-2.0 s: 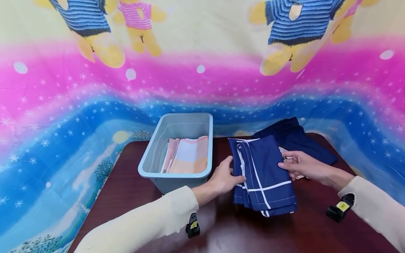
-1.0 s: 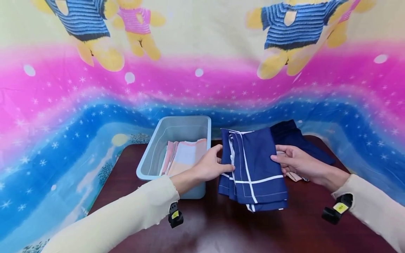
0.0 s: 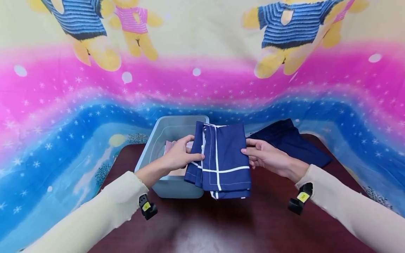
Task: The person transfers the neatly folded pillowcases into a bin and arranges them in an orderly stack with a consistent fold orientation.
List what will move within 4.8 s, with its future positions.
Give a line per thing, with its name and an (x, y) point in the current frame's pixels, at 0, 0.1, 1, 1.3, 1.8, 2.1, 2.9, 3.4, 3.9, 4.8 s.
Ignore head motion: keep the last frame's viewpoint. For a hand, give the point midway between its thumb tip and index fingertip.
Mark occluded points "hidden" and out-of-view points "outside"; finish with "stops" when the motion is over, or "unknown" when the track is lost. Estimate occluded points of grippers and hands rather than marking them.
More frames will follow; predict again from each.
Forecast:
navy pillowcase with white grid lines: (221, 159) (219, 159) (204, 155) (201, 152) (193, 149) (190, 147) (183, 142) (181, 143) (179, 145) (178, 146)
left hand: (205, 150) (203, 150) (189, 146) (185, 144) (179, 141) (176, 138) (169, 132) (167, 133) (166, 138) (164, 142)
right hand: (241, 147) (239, 146) (225, 145) (222, 142) (215, 139) (212, 138) (205, 134) (202, 134) (200, 137) (199, 139)

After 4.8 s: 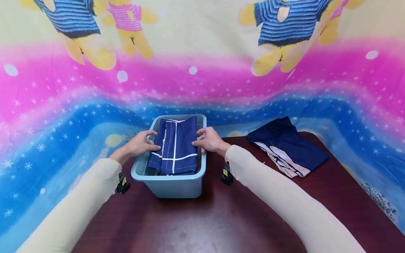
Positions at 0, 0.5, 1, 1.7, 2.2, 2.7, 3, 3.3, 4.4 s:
navy pillowcase with white grid lines: (175, 145) (174, 147) (175, 146) (177, 146) (175, 147) (172, 150) (173, 156) stops

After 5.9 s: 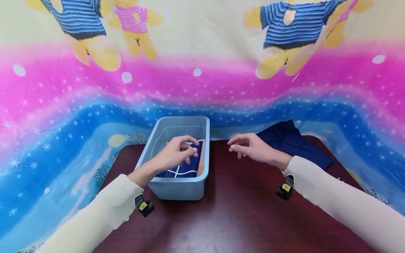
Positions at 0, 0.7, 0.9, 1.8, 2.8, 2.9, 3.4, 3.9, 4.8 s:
left hand: (199, 148) (220, 157) (225, 161) (247, 177) (248, 185) (247, 184) (245, 184) (244, 191) (240, 191)
right hand: (232, 146) (248, 150) (253, 152) (269, 152) (279, 152) (280, 152) (287, 152) (297, 156) (297, 163)

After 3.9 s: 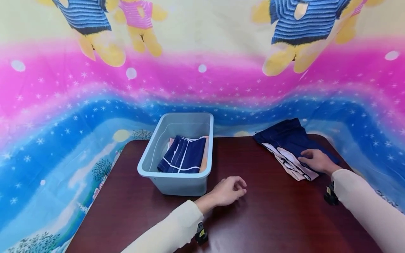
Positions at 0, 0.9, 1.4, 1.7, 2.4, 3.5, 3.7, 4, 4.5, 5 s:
navy pillowcase with peach and white print: (294, 147) (293, 148) (293, 148) (293, 148) (293, 150) (289, 156) (287, 157) (287, 159) (284, 163) (282, 165)
left hand: (248, 190) (244, 190) (241, 190) (240, 191) (239, 190) (238, 192) (238, 191) (239, 188) (242, 186) (243, 185)
right hand: (303, 156) (303, 163) (303, 164) unknown

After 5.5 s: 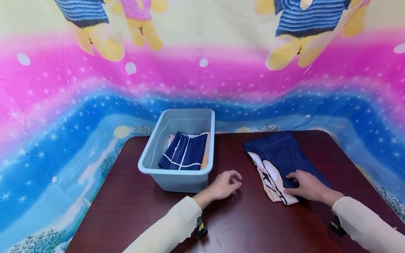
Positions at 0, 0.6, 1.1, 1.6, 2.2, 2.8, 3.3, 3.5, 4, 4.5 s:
left hand: (244, 183) (244, 184) (244, 183) (244, 181) (245, 182) (244, 183) (249, 180) (251, 176) (258, 173) (258, 170)
right hand: (288, 186) (284, 188) (286, 181) (302, 165) (311, 163) (305, 166) (305, 172) stops

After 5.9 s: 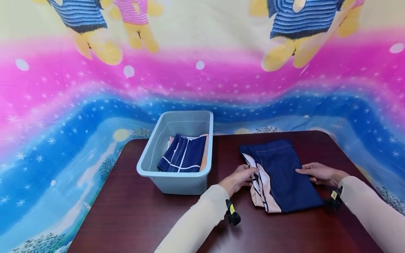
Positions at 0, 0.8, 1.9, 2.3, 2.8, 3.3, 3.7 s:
navy pillowcase with peach and white print: (277, 175) (276, 179) (269, 183) (270, 183) (270, 181) (270, 178) (271, 174)
left hand: (260, 171) (254, 170) (245, 173) (244, 173) (241, 170) (241, 165) (240, 160)
right hand: (300, 173) (296, 175) (290, 175) (292, 173) (294, 172) (295, 166) (296, 160)

